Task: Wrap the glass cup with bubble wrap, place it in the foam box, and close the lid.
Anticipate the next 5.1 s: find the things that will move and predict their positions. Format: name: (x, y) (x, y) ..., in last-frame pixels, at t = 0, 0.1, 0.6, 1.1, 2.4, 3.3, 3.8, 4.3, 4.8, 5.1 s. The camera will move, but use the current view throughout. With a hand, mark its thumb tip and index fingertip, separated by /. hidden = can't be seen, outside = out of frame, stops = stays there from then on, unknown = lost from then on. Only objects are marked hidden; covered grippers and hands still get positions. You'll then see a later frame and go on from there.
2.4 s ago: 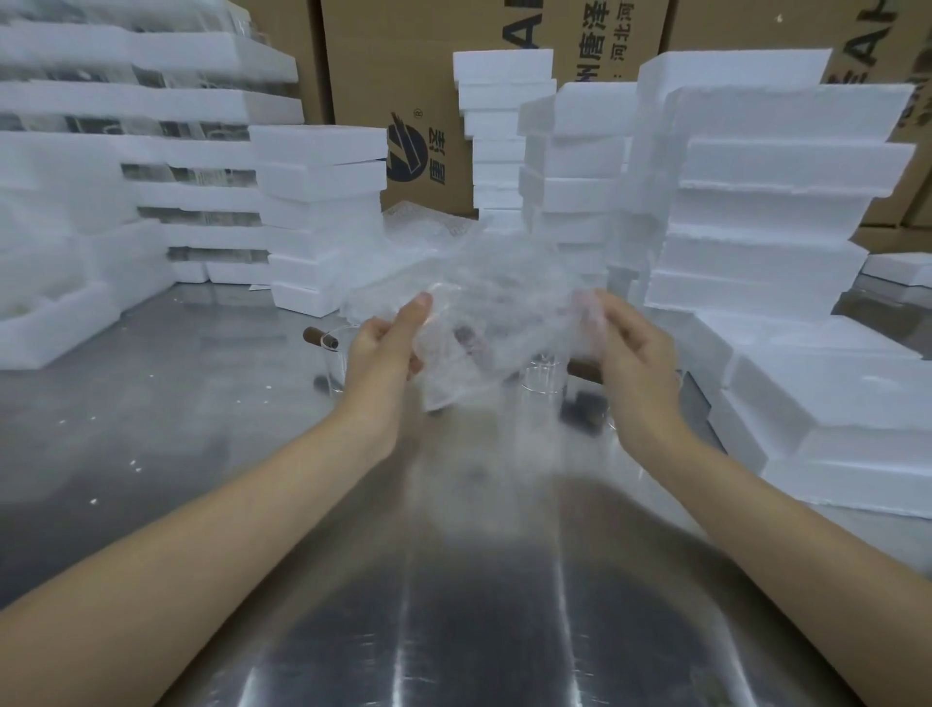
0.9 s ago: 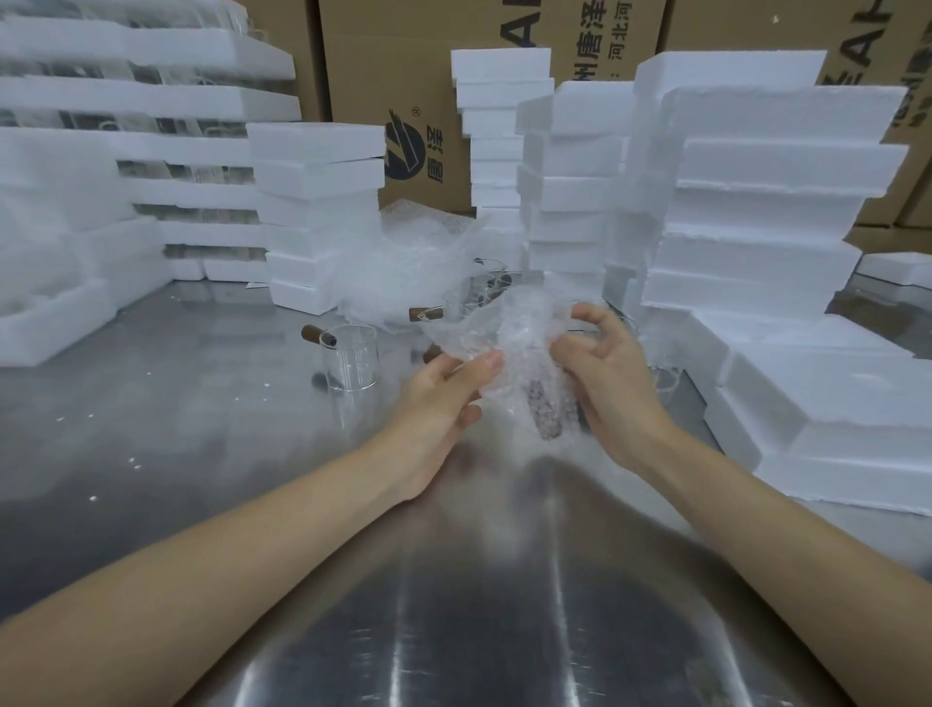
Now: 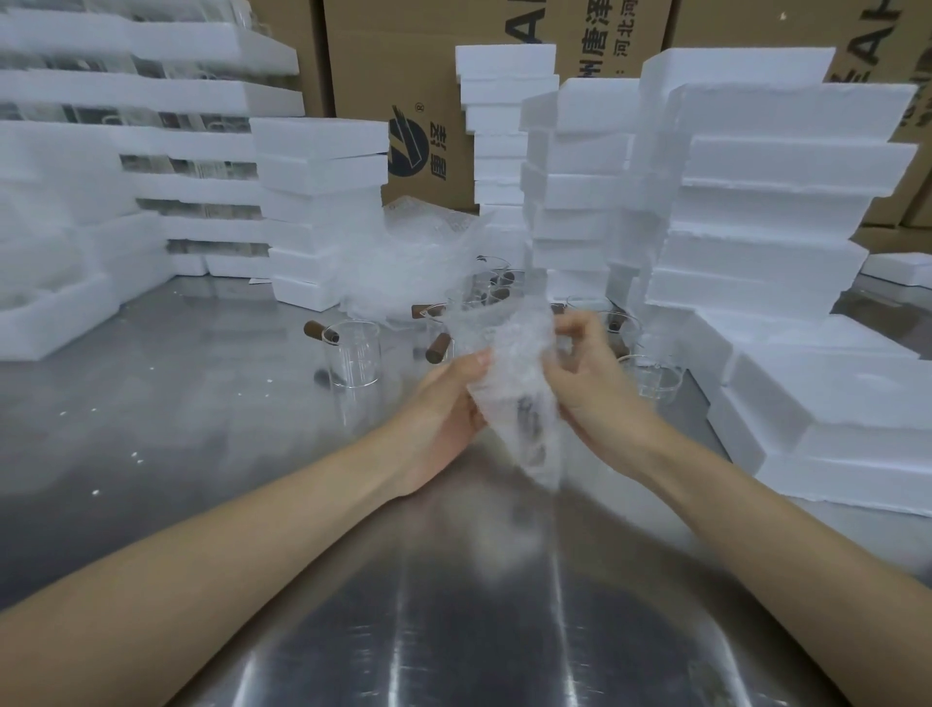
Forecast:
bubble wrap sheet: (515, 382) (524, 396) (523, 372) (501, 367) (484, 369) (501, 416) (513, 383) (507, 392) (500, 405) (502, 404)
glass cup with wooden handle: (517, 375) (525, 383) (523, 377) (501, 367) (475, 375) (499, 425) (506, 391) (502, 396) (497, 408) (500, 407)
left hand: (521, 359)/(522, 351) (539, 391)/(533, 372) (544, 381)/(530, 347) (492, 365)/(497, 321) (468, 378)/(480, 351) (489, 410)/(484, 383) (512, 406)/(506, 386) (505, 421)/(495, 391) (520, 423)/(490, 395) (517, 419)/(515, 379)
right hand: (525, 359)/(533, 329) (522, 380)/(547, 306) (523, 366)/(510, 334) (500, 371)/(501, 311) (492, 396)/(500, 323) (509, 383)/(484, 380) (527, 357)/(500, 360) (524, 366)/(534, 320) (523, 408)/(496, 338) (527, 411)/(489, 339)

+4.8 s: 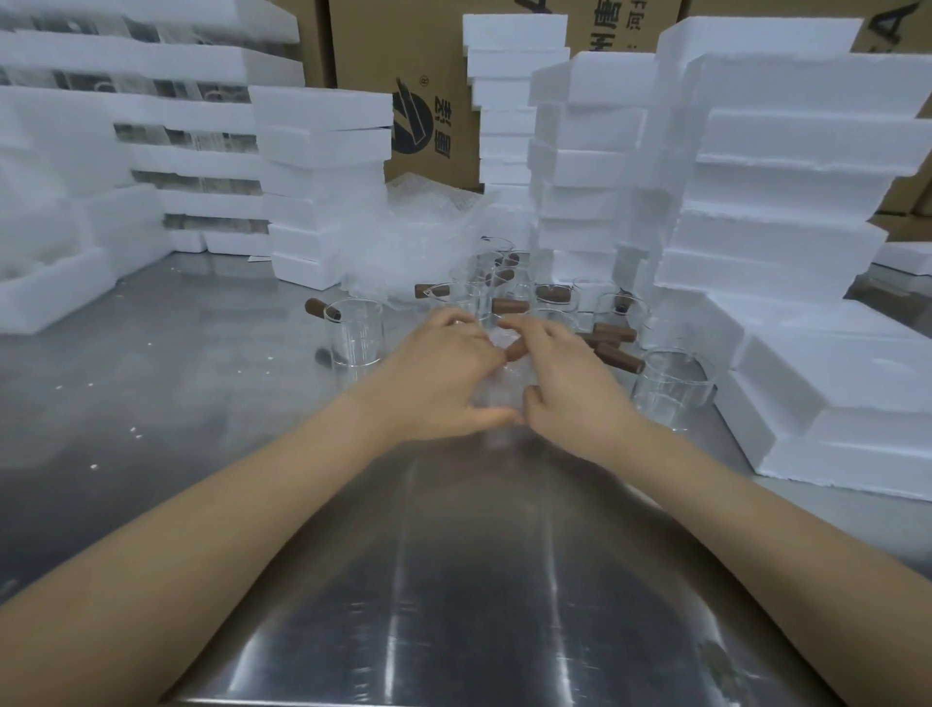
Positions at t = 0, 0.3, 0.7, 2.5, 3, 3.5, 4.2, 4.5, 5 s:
bubble wrap sheet: (505, 385) (508, 385) (523, 362) (524, 362) (532, 365) (491, 329) (451, 297) (465, 324) (468, 352)
glass cup with wooden handle: (502, 388) (505, 388) (515, 371) (513, 371) (519, 371) (475, 341) (436, 305) (452, 330) (453, 354)
white foam box base: (842, 376) (842, 376) (842, 376) (870, 354) (815, 307) (753, 256) (478, 383) (466, 387) (468, 390)
left hand: (527, 403)/(495, 375) (523, 399)/(521, 360) (538, 396)/(512, 358) (537, 362)/(499, 374) (529, 366)/(493, 373) (495, 310)/(443, 342) (437, 251)/(402, 319) (467, 320)/(402, 347) (487, 362)/(412, 357)
right hand: (529, 389)/(503, 317) (533, 392)/(495, 318) (703, 281)/(682, 253) (780, 350)/(815, 312) unknown

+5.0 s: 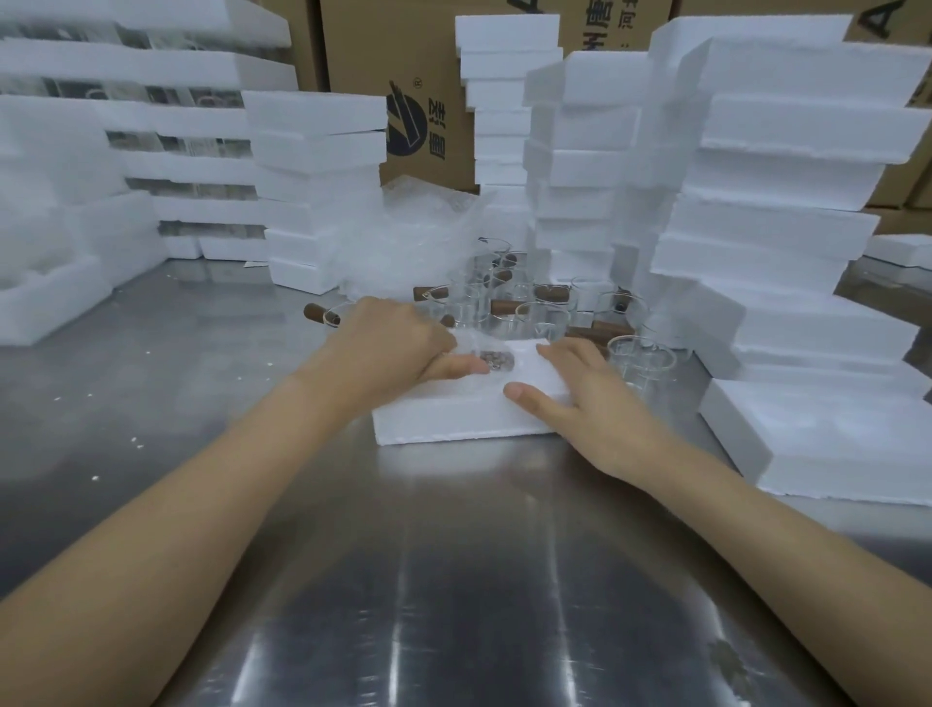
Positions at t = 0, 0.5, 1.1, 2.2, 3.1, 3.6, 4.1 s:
bubble wrap sheet: (469, 354) (440, 356) (449, 355) (448, 350) (470, 347) (469, 345) (487, 353)
glass cup with wooden handle: (454, 357) (430, 359) (435, 358) (436, 353) (463, 349) (463, 348) (473, 353)
white foam box base: (472, 394) (467, 394) (472, 391) (504, 386) stops
white foam box lid: (823, 439) (823, 439) (823, 439) (823, 439) (820, 432) (694, 342) (570, 254)
left hand: (489, 365)/(413, 361) (392, 302)/(380, 357) (433, 342)/(414, 357) (440, 309)/(446, 309) (480, 359)/(474, 309) (484, 363)/(472, 313) (494, 359)/(426, 213)
right hand: (511, 385)/(531, 341) (511, 415)/(522, 395) (512, 416)/(544, 407) (620, 316)/(612, 323) (708, 413)/(780, 408) unknown

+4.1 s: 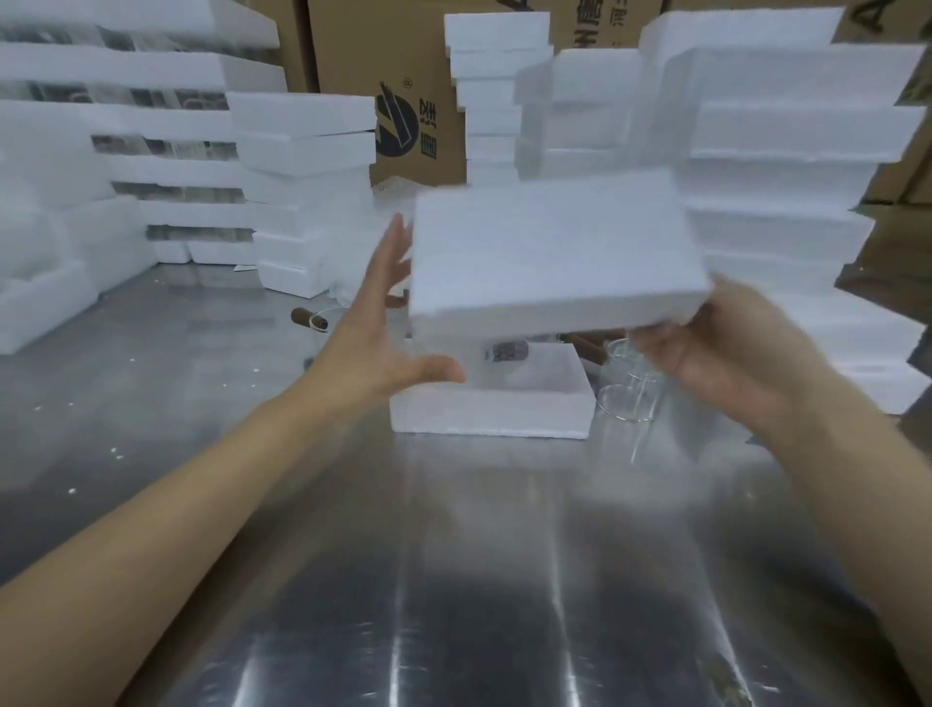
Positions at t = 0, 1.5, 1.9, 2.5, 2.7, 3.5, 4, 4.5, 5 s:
white foam box base: (492, 394) (479, 411) (482, 412) (481, 413) (480, 412) (426, 201) (303, 41) (307, 80) (293, 68)
white foam box lid: (553, 255) (482, 342) (485, 347) (483, 347) (483, 347) (401, 138) outside (303, 35) (288, 24)
left hand: (479, 363)/(409, 214) (438, 375)/(431, 293) (441, 389)/(424, 289) (421, 404)/(415, 304) (421, 406)/(413, 302) (355, 233)/(302, 144) (314, 35)/outside (309, 54)/outside (366, 97)/(303, 63)
right hand: (679, 253)/(658, 234) (532, 404)/(564, 339) (542, 374)/(559, 336) (558, 361)/(563, 334) (554, 361)/(562, 334) (560, 341)/(564, 283) (512, 378)/(488, 347) (508, 397)/(485, 363) (507, 396)/(493, 390)

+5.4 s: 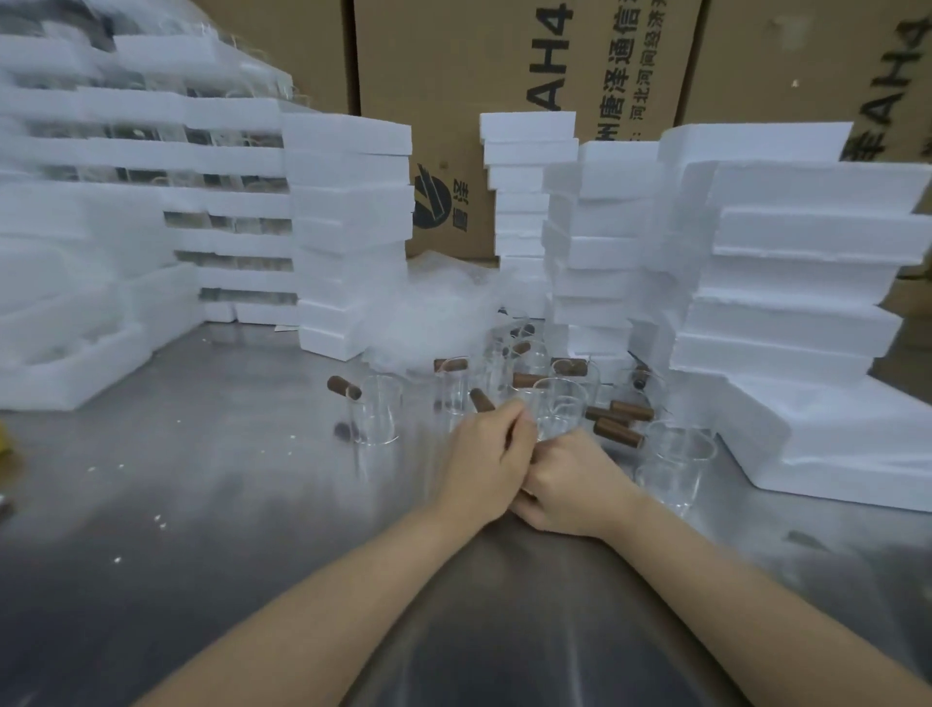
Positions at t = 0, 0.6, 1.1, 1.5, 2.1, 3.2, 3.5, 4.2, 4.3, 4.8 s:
white foam box half: (808, 189) (808, 189) (808, 189) (794, 167) (655, 148) (460, 402) (483, 418) (493, 444) (501, 443) (509, 454)
white foam box half: (808, 238) (808, 238) (808, 238) (809, 236) (683, 232) (479, 537) (496, 537) (509, 548) (513, 552) (518, 560)
left hand: (524, 407)/(514, 442) (501, 415)/(491, 448) (499, 412)/(488, 444) (497, 417)/(488, 445) (483, 372)/(451, 336) (402, 339)/(404, 366) (413, 383)/(422, 419) (498, 443)/(471, 433) (488, 523)/(490, 475) (485, 526)/(486, 484)
right hand: (513, 496)/(525, 494) (719, 382)/(725, 366) (726, 256)/(761, 186) (743, 255)/(746, 200) (629, 284)/(623, 212) (458, 566)/(441, 503) (538, 474)/(519, 431) (556, 489)/(510, 452) (557, 491)/(512, 454) (613, 442)/(584, 436)

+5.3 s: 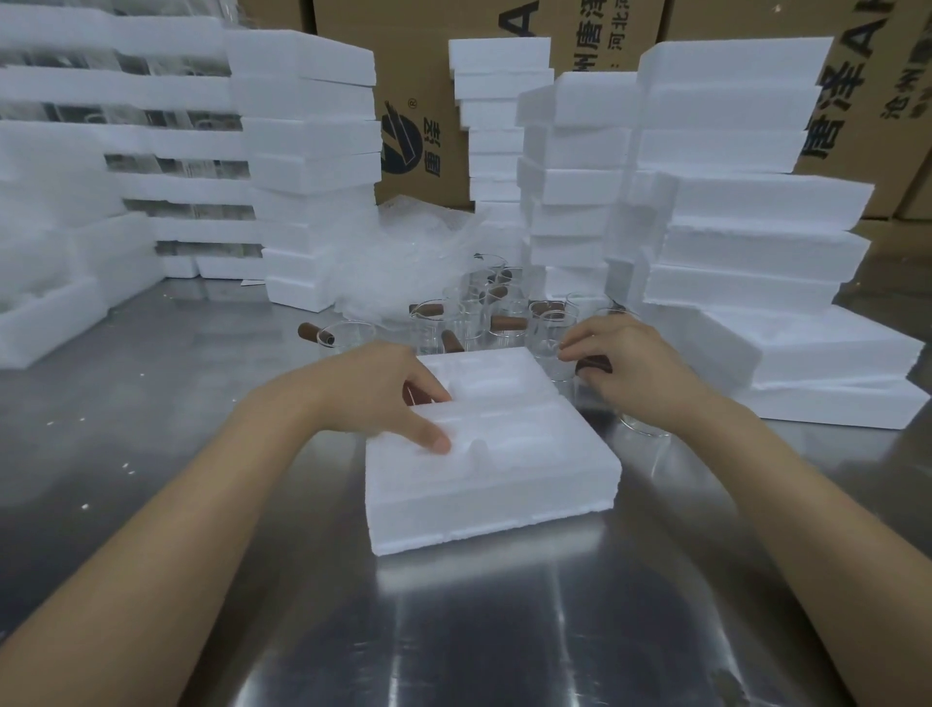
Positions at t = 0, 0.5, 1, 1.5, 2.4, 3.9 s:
white foam box half: (473, 376) (462, 359) (461, 359) (480, 369) stops
white foam box half: (491, 469) (490, 440) (475, 442) stops
glass cup with wooden handle: (553, 340) (556, 334) (561, 300) (485, 299) (507, 311) (505, 296)
left hand: (455, 441)/(453, 429) (449, 418)/(413, 409) (448, 421)/(440, 400) (475, 287)/(482, 281) (466, 318)/(479, 313) (492, 340)/(493, 311)
right hand: (590, 364)/(559, 357) (578, 367)/(552, 353) (571, 351)/(545, 314) (527, 353)/(476, 313) (493, 369)/(493, 371) (509, 373)/(481, 348)

